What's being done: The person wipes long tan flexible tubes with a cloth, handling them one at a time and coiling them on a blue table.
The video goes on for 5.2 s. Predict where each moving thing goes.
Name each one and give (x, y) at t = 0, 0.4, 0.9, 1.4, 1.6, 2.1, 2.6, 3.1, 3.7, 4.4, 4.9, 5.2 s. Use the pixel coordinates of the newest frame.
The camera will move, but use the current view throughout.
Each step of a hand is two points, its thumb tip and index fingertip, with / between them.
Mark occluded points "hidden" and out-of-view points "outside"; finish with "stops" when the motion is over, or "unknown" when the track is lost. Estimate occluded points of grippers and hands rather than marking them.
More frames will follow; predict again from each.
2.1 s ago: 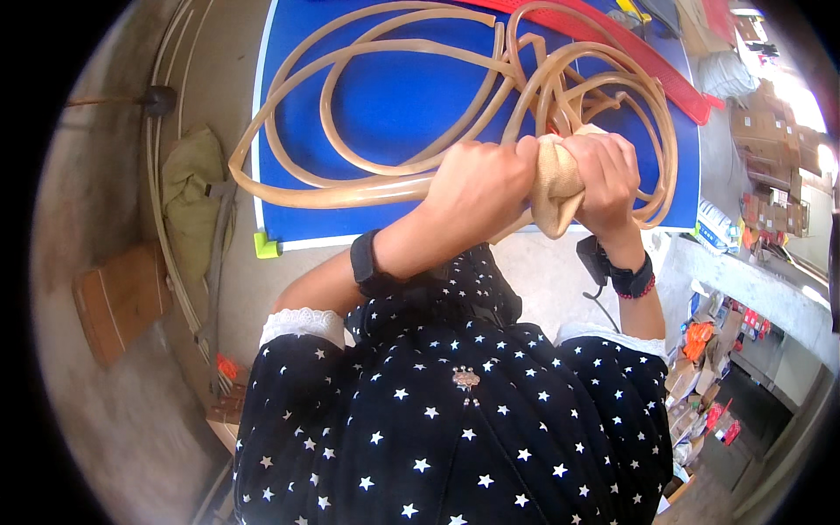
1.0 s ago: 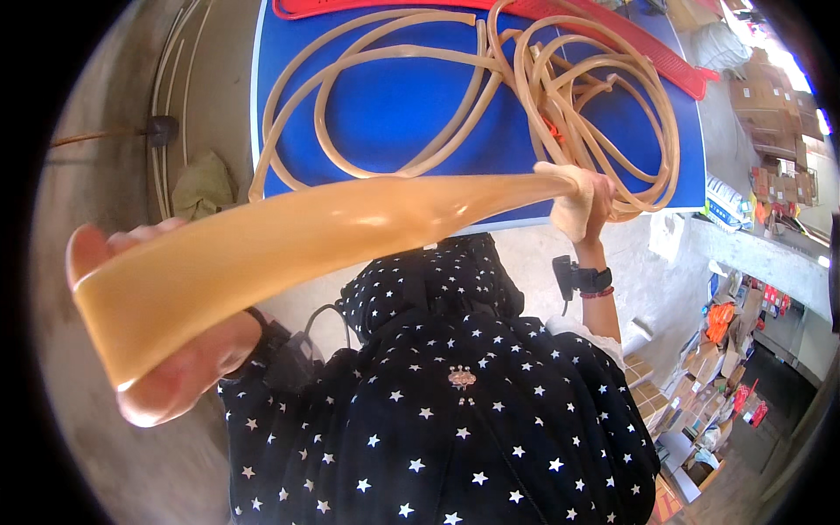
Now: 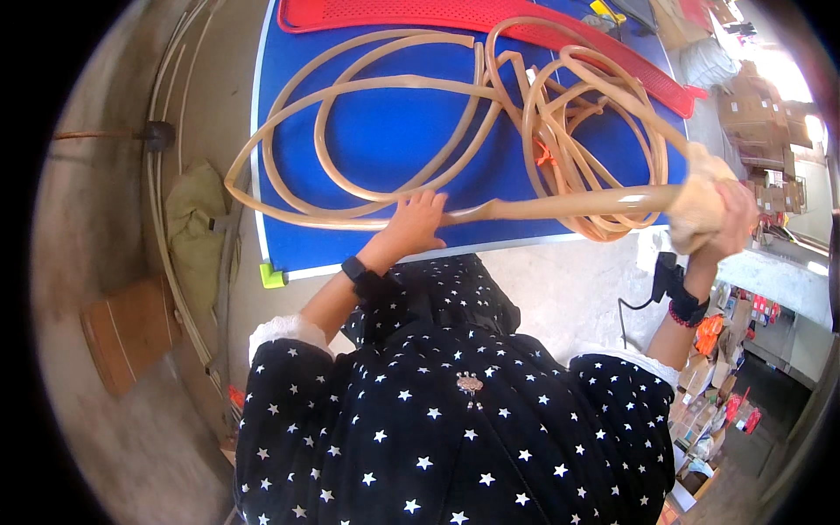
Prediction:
long tan flexible tube: (505, 209) (501, 101) (506, 94) (503, 199) (483, 179) (506, 84) (490, 101) (523, 121) (520, 100) (485, 178) (478, 200) (466, 239)
beige wiping cloth: (696, 199) (577, 202) (606, 287) (669, 188) (685, 179) (675, 151) (705, 147) (725, 141) (460, 205) (530, 173) (637, 217) (651, 239)
left hand: (443, 240)/(448, 197) (563, 233)/(565, 200) (550, 312)/(540, 291) (367, 331)/(391, 209) (195, 332)/(228, 139) outside (417, 160)/(400, 140) (504, 171)/(495, 144) (459, 130)/(459, 133) (316, 120)/(331, 146) (134, 187)/(145, 175) (265, 235)/(283, 206)
right hand: (694, 190)/(715, 183) (588, 193)/(590, 181) (594, 268)/(597, 244) (648, 171)/(668, 148) (667, 167)/(680, 152) (675, 152)/(681, 138) (697, 143)/(705, 139) (714, 130)/(717, 130) (457, 207)/(480, 193) (531, 162)/(542, 150) (647, 208)/(654, 200) (657, 230)/(664, 224)

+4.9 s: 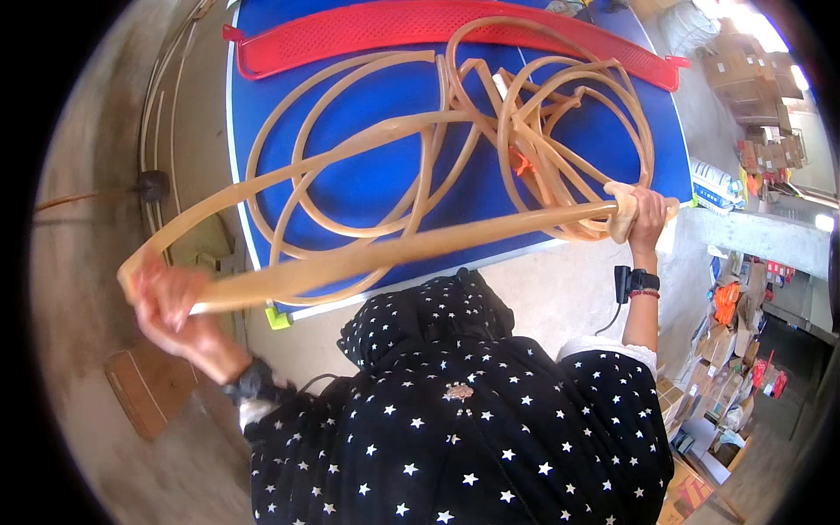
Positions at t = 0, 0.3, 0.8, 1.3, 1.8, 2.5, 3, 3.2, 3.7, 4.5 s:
long tan flexible tube: (433, 243) (440, 268) (437, 142) (452, 121) (448, 92) (443, 101) (442, 99) (446, 87) (442, 96) (499, 123)
beige wiping cloth: (621, 211) (637, 232) (614, 234) (613, 253) (613, 232) (590, 209) (597, 215) (604, 217) (605, 214) (674, 222)
left hand: (138, 283)/(145, 273) (261, 288)/(273, 257) (285, 243)/(258, 221) (362, 153)/(364, 145) (340, 109)/(319, 78) (275, 266)/(264, 273) (284, 203)/(270, 209) (286, 197)/(263, 182) (386, 208)/(375, 180) (543, 356)/(551, 340)
right hand: (630, 200)/(636, 191) (643, 222)/(649, 215) (622, 224)/(628, 216) (617, 241)/(626, 233) (615, 223)/(624, 214) (594, 197)/(602, 185) (602, 203)/(610, 192) (608, 207)/(617, 196) (610, 201)/(619, 191) (672, 207)/(685, 205)

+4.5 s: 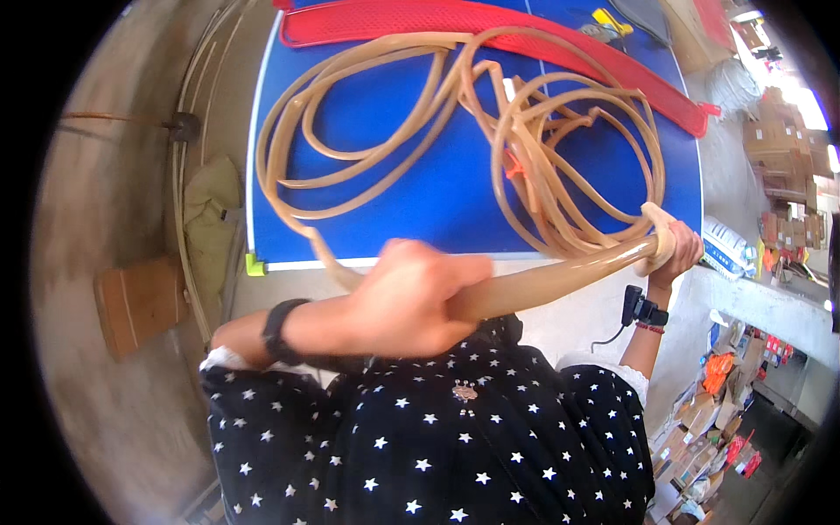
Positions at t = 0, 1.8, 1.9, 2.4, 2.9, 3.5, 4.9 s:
long tan flexible tube: (470, 98) (537, 341) (506, 314) (513, 139) (489, 86) (459, 101) (454, 96)
beige wiping cloth: (658, 240) (613, 188) (574, 176) (519, 139) (657, 173) hidden (394, 232)
left hand: (458, 314)/(467, 295) outside/(347, 512) outside/(275, 524) (133, 500)/(122, 495) unknown
right hand: (658, 225)/(672, 224) (594, 182)/(609, 167) (552, 161)/(556, 153) (515, 142)/(511, 133) (650, 179)/(659, 166) (516, 142)/(524, 122) (417, 230)/(407, 213)

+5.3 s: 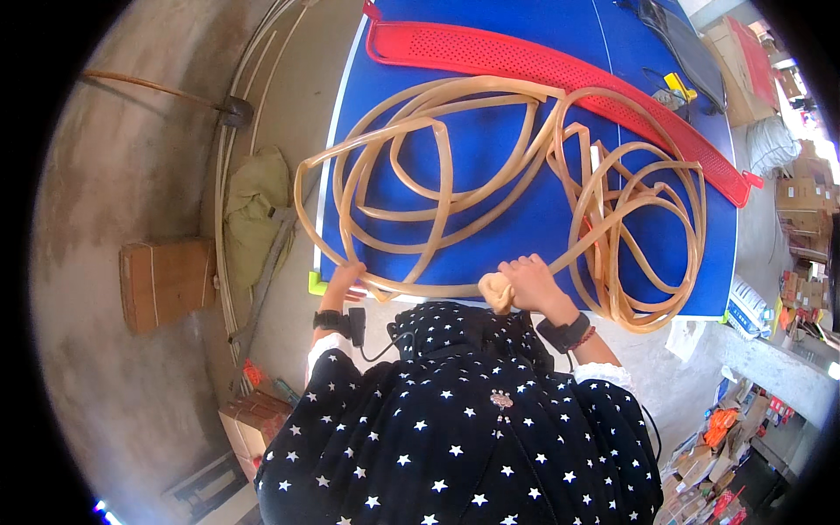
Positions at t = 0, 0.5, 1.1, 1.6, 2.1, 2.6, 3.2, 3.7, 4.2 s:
long tan flexible tube: (532, 164) (541, 155) (543, 155) (547, 159) (557, 166) (539, 245) (556, 173) (574, 175) (613, 186)
beige wiping cloth: (496, 291) (523, 307) (510, 303) (483, 269) (586, 284) (654, 276) (631, 313) (704, 360) (747, 377)
left hand: (365, 265)/(361, 271) (393, 246)/(393, 240) (379, 221)/(379, 227) (462, 268)/(459, 256) (445, 314)/(437, 304) (400, 262)/(398, 245) (616, 319)/(621, 292) (584, 364)/(585, 349) (535, 197)/(536, 190)
right hand: (512, 290)/(507, 276) (533, 306)/(534, 295) (521, 299)/(521, 290) (495, 266)/(501, 258) (593, 268)/(599, 262) (666, 270)/(668, 264) (646, 299)/(651, 292) (704, 344)/(720, 346) (746, 367)/(755, 373)

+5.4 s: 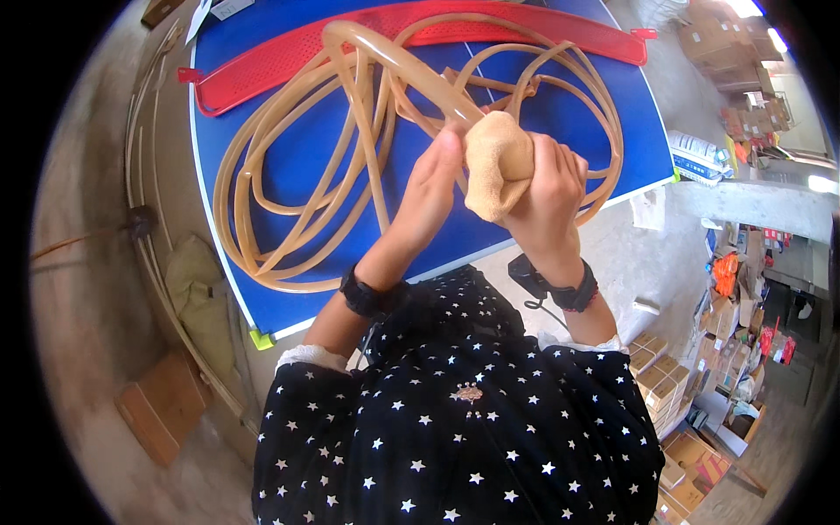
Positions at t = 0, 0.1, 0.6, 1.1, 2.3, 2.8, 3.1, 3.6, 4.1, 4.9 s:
long tan flexible tube: (407, 72) (400, 74) (418, 135) (386, 143) (366, 165) (367, 175) (396, 138) (381, 150) (380, 148) (453, 188)
beige wiping cloth: (496, 163) (485, 178) (448, 198) (400, 243) (421, 204) (420, 253) (419, 258) (410, 246) (416, 228) (573, 155)
left hand: (450, 129)/(486, 118) (445, 129)/(479, 124) (365, 34)/(401, 49) (218, 162)/(237, 156) (229, 257)/(234, 260) (367, 236)/(354, 228) (402, 158)/(400, 156) (371, 174)/(359, 170) (400, 247)/(383, 236) (330, 254)/(324, 251)
right hand: (470, 176)/(519, 137) (462, 192)/(506, 153) (427, 239)/(436, 195) (414, 237)/(414, 227) (429, 185)/(427, 182) (427, 236)/(426, 234) (427, 243)/(425, 239) (419, 232)/(417, 228) (425, 210)/(423, 205) (586, 140)/(583, 135)

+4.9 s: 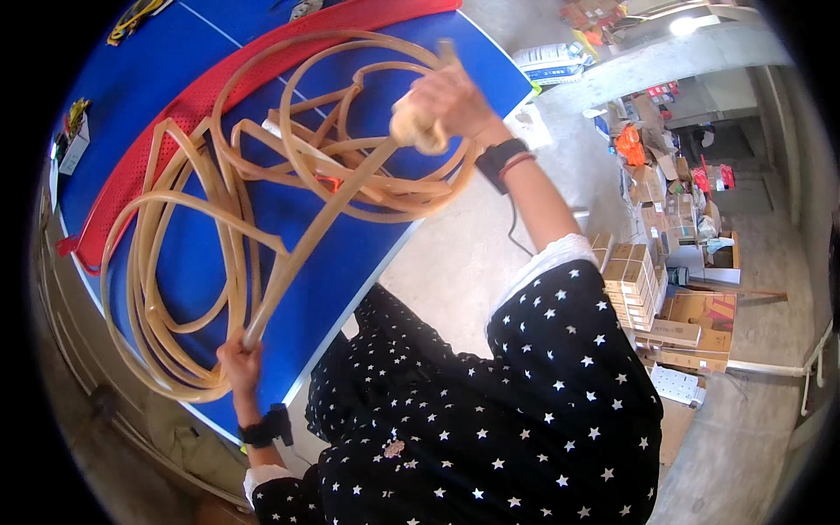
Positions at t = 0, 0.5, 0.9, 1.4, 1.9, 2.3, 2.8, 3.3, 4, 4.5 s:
long tan flexible tube: (322, 220) (336, 175) (367, 150) (374, 144) (359, 160) (396, 172) (311, 162) (273, 156) (231, 228) (219, 222)
beige wiping cloth: (417, 125) (471, 118) (433, 143) (440, 147) (484, 114) (531, 125) (518, 137) (490, 110) (208, 356) (220, 342)
left hand: (256, 341)/(250, 342) (252, 291)/(235, 270) (380, 202)/(371, 155) (426, 173)/(417, 161) (457, 226)/(441, 218) (287, 334)/(219, 245) (285, 32)/(269, 31) (325, 178)/(324, 166) (169, 342)/(187, 326) (144, 304)/(159, 305)
right hand: (423, 103)/(417, 101) (484, 102)/(487, 99) (442, 121)/(444, 116) (436, 124)/(438, 119) (467, 111)/(484, 93) (518, 120)/(525, 108) (510, 141)/(510, 133) (478, 115)/(480, 97) (226, 360)/(216, 339) (229, 356)/(220, 338)

